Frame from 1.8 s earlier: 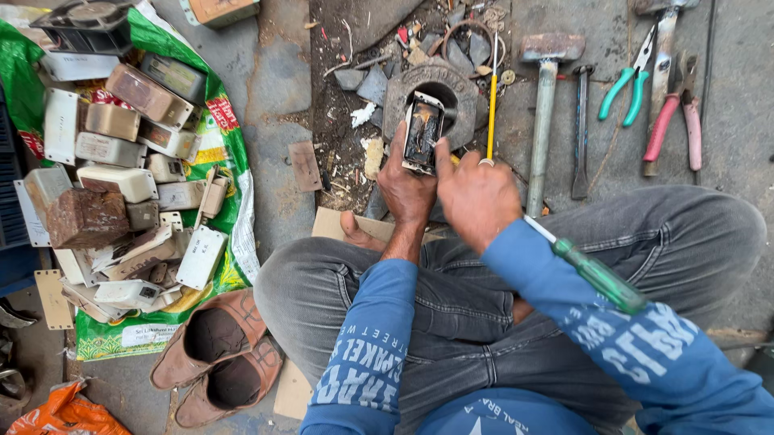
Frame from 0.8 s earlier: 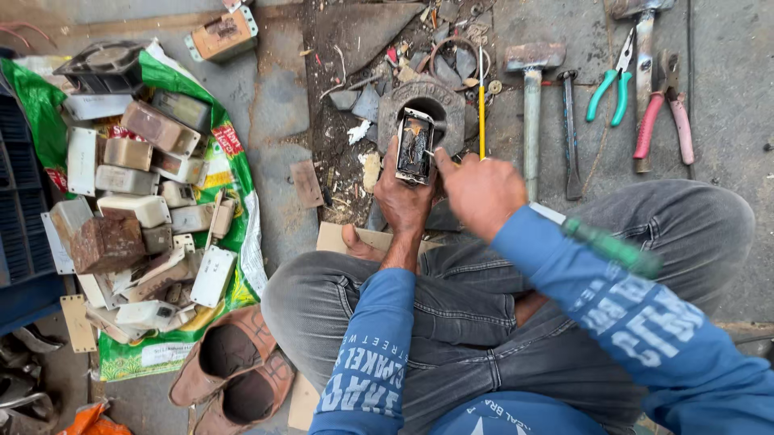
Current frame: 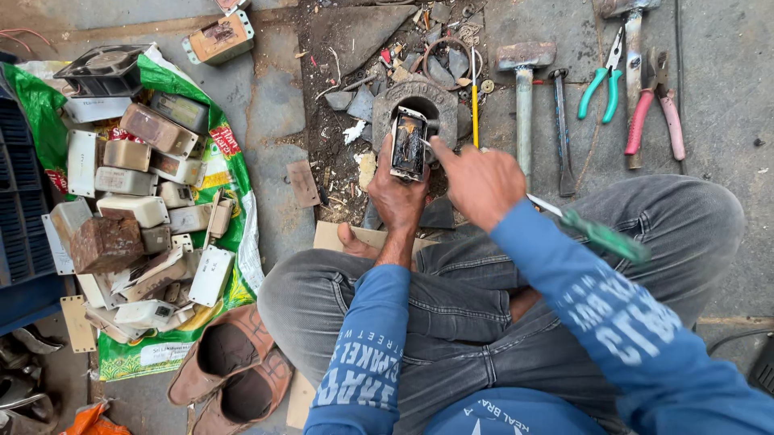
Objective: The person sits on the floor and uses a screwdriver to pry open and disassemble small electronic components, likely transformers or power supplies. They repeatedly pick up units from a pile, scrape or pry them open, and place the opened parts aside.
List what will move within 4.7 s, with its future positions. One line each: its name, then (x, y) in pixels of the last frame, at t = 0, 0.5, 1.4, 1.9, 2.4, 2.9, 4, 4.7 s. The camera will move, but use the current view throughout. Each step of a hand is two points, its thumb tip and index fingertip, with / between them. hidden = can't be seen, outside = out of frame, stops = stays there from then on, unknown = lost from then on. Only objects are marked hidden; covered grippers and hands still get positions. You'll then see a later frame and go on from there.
green-handled screwdriver with yellow and bare steel shaft: (538, 202) (528, 188) (521, 172) (522, 200) (522, 210) (524, 205) (605, 202) (581, 206)
open white casing with black coil: (408, 144) (409, 143) (409, 145) (409, 145) (410, 144) (409, 142) (401, 138) (366, 137)
left hand: (424, 162)/(388, 132) (423, 158)/(389, 132) (424, 161)/(389, 135) (422, 158)/(391, 134) (421, 155)/(391, 131) (420, 155)/(391, 133) (420, 150)/(378, 125) (370, 160)/(384, 128)
right hand: (457, 173)/(438, 141) (446, 175)/(423, 143) (433, 155)/(419, 128) (436, 176)/(422, 141) (438, 183)/(424, 149) (440, 184)/(423, 152) (521, 159)/(497, 121) (508, 162)/(494, 130)

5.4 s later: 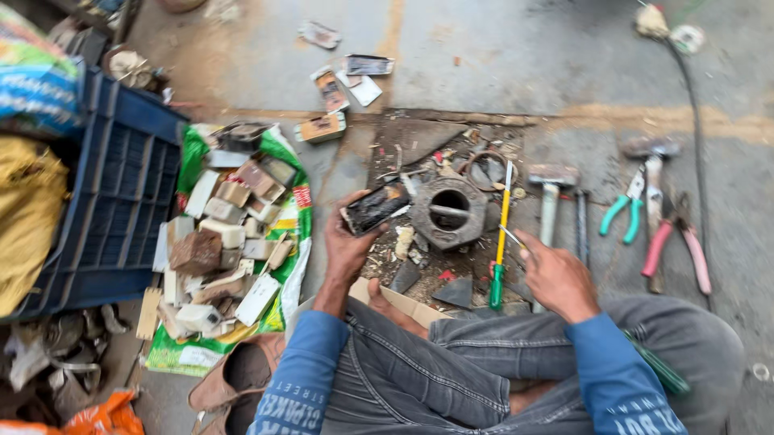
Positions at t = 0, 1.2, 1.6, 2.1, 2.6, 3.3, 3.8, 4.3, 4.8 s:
green-handled screwdriver with yellow and bare steel shaft: (593, 312) (544, 280) (533, 270) (615, 242) (640, 202) (604, 230) (595, 232) stops
open white casing with black coil: (376, 207) (359, 60) stops
rusty brown cover plate: (348, 240) (348, 240) (348, 240) (348, 240) (348, 240) (364, 236) (366, 236) (371, 236) (389, 230)
left hand: (389, 227)/(364, 194) (414, 134)/(382, 135) (333, 212)/(330, 202) (401, 273)/(397, 251) (333, 243)/(341, 224) (366, 246)/(356, 243) (373, 247)/(360, 237) (385, 244)/(358, 236) (397, 232)/(393, 232)
right hand: (524, 254)/(518, 230) (510, 262)/(506, 243) (510, 259)/(505, 240) (562, 211)/(559, 190) (621, 184)/(622, 161) (580, 229)/(587, 201) (571, 231)/(580, 210) (566, 233)/(574, 215) (567, 233)/(575, 215)

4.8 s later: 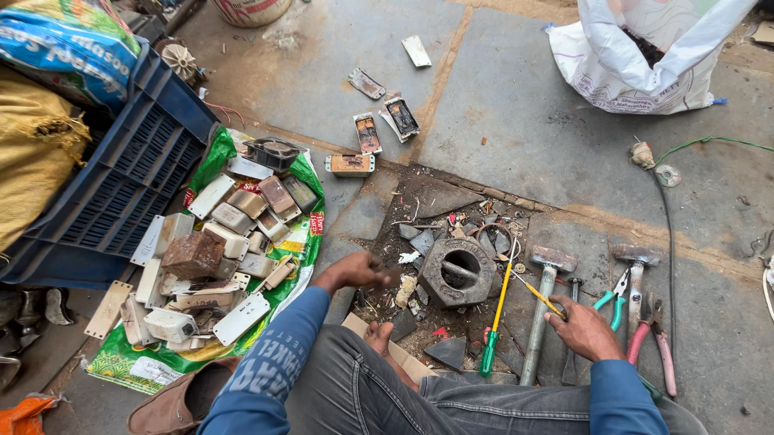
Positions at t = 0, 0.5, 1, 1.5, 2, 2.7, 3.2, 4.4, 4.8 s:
green-handled screwdriver with yellow and bare steel shaft: (571, 323) (566, 313) (584, 285) (535, 321) (574, 269) (568, 266) (570, 261) (551, 269) (537, 271)
white casing with orange insides: (241, 319) (241, 319) (241, 319) (241, 319) (241, 319) (241, 319) (241, 319) (412, 262) (453, 275)
rusty brown cover plate: (386, 277) (412, 293) stops
left hand: (387, 280)/(381, 279) (320, 229)/(319, 215) (231, 276)/(230, 289) (251, 314)/(229, 294) (276, 318)/(258, 292) (265, 313)/(255, 292) (268, 314)/(256, 297) (434, 265)/(421, 257) (458, 294)/(443, 263)
right hand: (546, 316)/(553, 300) (551, 309)/(552, 288) (580, 285)/(574, 274) (546, 356)/(544, 346) (571, 299)/(572, 291) (576, 302)/(581, 290) (572, 291)/(579, 281) (559, 303)/(566, 289) (550, 306)/(556, 292)

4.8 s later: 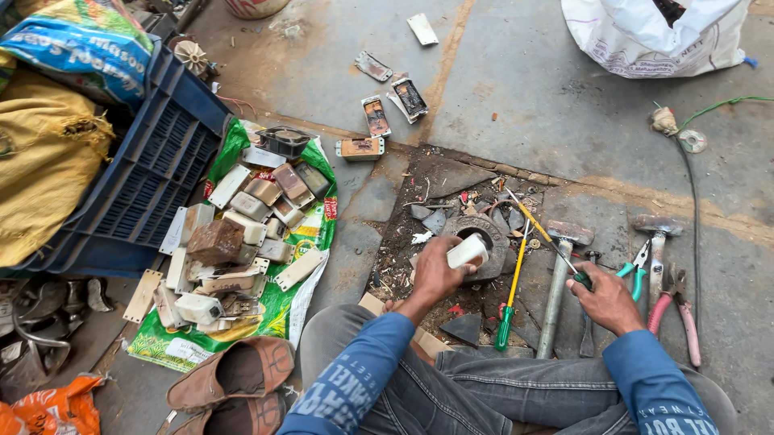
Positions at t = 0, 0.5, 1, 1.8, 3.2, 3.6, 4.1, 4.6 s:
green-handled screwdriver with yellow and bare steel shaft: (555, 248) (553, 250) (547, 257) (542, 278) (510, 326) (508, 316) (523, 300) (493, 322)
white casing with orange insides: (467, 253) (463, 242) (460, 238) (435, 232) (447, 244) (452, 245) stops
left hand: (473, 273)/(457, 242) (453, 249)/(453, 228) (456, 257)/(439, 228) (434, 226)/(435, 228) (461, 239)/(426, 234) (466, 243)/(435, 231) (465, 253)/(444, 226) (470, 240)/(444, 221)
right hand: (569, 282)/(575, 268) (567, 285)/(572, 272) (561, 292)/(565, 280) (556, 307)/(564, 297) (538, 376)/(521, 325) (540, 360)/(524, 311) (558, 335)/(527, 291) (496, 356)/(500, 323)

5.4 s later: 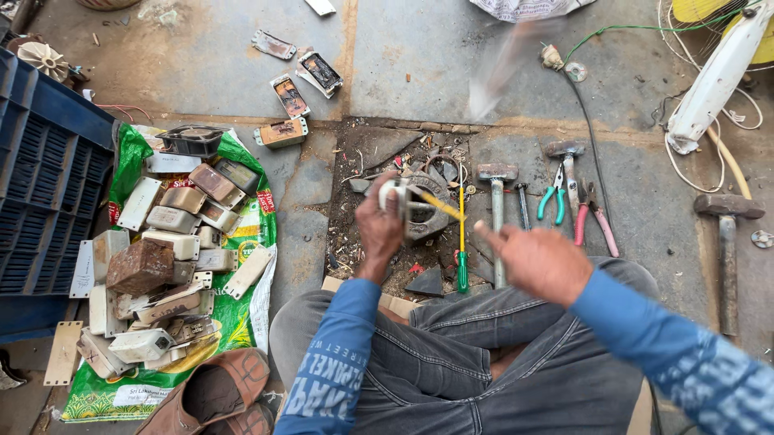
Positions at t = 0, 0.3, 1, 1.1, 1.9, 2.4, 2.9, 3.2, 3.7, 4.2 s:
green-handled screwdriver with yellow and bare steel shaft: (476, 225) (493, 233) (499, 220) (497, 220) (506, 218) (506, 218) (506, 218) (508, 225) (505, 225) (507, 201)
white casing with orange insides: (393, 198) (377, 207) (338, 204) (339, 203) (337, 197) (357, 192) (376, 198) (383, 204) (400, 220) (403, 218)
white cover plate with stained underside: (490, 85) (531, 68) (623, 30) stops
beige insulation paper piece: hidden hidden hidden hidden (407, 210) (317, 103) stops
left hand: (388, 189)/(391, 175) (342, 188)/(372, 192) (299, 194)/(329, 185) (299, 195)/(329, 184) (294, 193)/(321, 178) (316, 181)/(352, 171) (342, 176)/(371, 179) (378, 193)/(382, 197) (396, 210)/(393, 209) (398, 212)/(391, 212)
right hand: (517, 262)/(483, 225) (514, 261)/(498, 230) (494, 239)/(506, 223) (495, 244)/(504, 228) (413, 208)/(411, 194) (440, 229)/(443, 217) (457, 231)/(466, 220) (502, 249)/(523, 235) (505, 248)/(513, 248) (499, 221)/(507, 221)

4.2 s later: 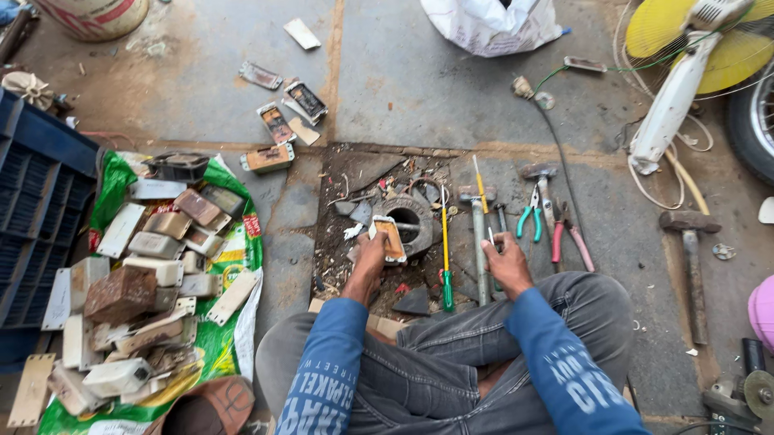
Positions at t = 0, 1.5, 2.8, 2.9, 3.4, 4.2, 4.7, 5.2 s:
green-handled screwdriver with yellow and bare steel shaft: (489, 220) (457, 309) (449, 295) (447, 297) (436, 304) (436, 301) (442, 296) (452, 297)
left hand: (383, 233)/(376, 233) (407, 271)/(352, 224) (420, 256)/(364, 228) (417, 257)/(365, 232) (423, 257)/(364, 230) (405, 258)/(372, 229) (389, 252)/(375, 233) (396, 249)/(376, 231)
right hand: (481, 240)/(489, 240) (476, 346)/(463, 308) (469, 326)/(455, 297) (469, 331)/(454, 299) (448, 338)/(441, 307) (456, 327)/(444, 311) (457, 322)/(448, 305) (466, 328)/(460, 298)

